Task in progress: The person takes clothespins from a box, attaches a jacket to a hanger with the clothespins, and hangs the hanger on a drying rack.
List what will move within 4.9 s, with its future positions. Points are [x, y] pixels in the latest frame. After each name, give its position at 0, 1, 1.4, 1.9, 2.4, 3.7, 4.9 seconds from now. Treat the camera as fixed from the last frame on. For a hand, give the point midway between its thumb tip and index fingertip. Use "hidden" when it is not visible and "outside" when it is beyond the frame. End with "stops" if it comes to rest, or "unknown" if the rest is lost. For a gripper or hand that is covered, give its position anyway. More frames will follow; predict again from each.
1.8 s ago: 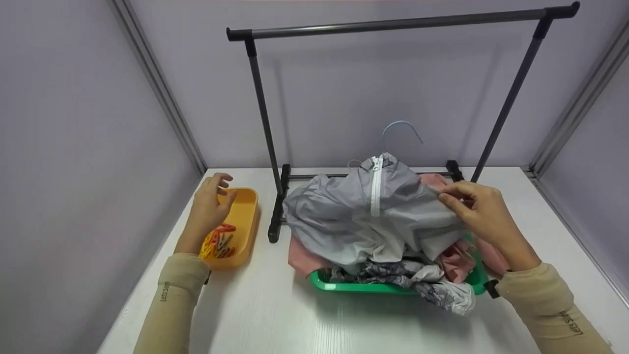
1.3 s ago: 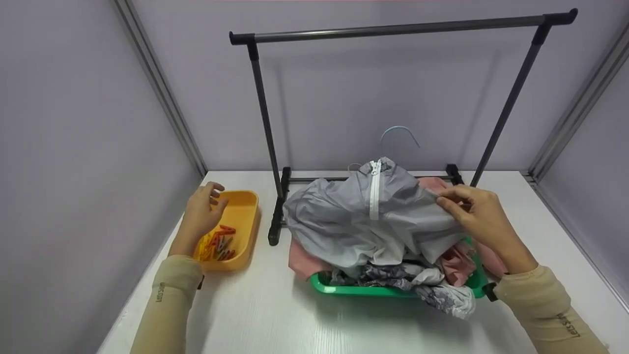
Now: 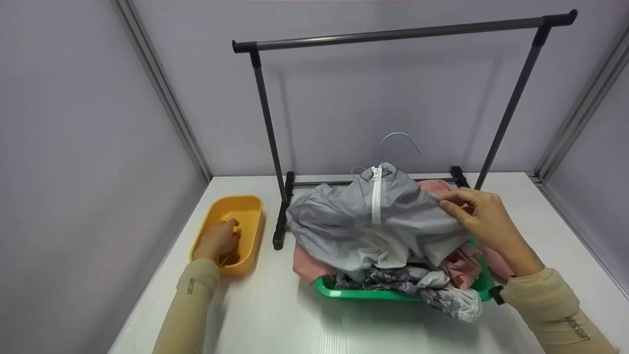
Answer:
red clothespin: hidden hidden hidden [245, 240] [245, 239] [245, 224] [258, 204]
left hand: [235, 230] [233, 244] [240, 239] [238, 243] [237, 244] [240, 225] [255, 204]

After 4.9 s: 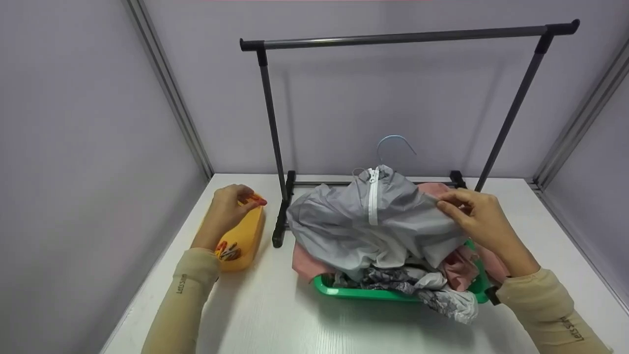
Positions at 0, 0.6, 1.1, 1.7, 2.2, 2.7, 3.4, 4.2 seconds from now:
red clothespin: [258, 202] [278, 194] [297, 193] [315, 193] [320, 196] [322, 195] [324, 191] [332, 191]
left hand: [255, 201] [272, 195] [289, 192] [308, 192] [313, 195] [315, 194] [317, 191] [325, 190]

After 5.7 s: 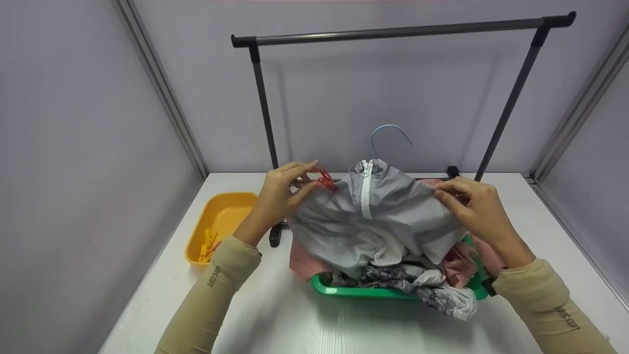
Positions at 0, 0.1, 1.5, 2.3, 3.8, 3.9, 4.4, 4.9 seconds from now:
left hand: [317, 174] [312, 175] [246, 182] [236, 198] [221, 241] [219, 241] [215, 240] [220, 235]

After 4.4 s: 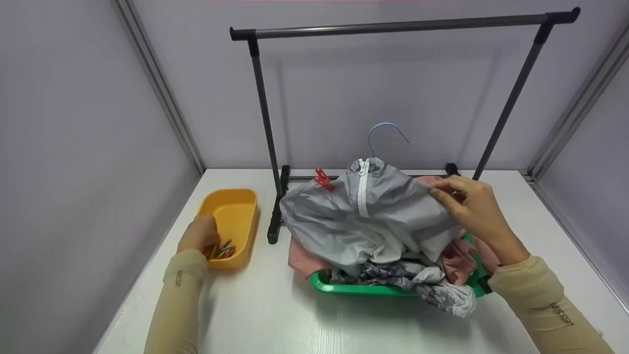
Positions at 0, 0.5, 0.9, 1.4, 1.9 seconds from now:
left hand: [212, 240] [217, 235] [228, 232] [222, 236] [219, 239]

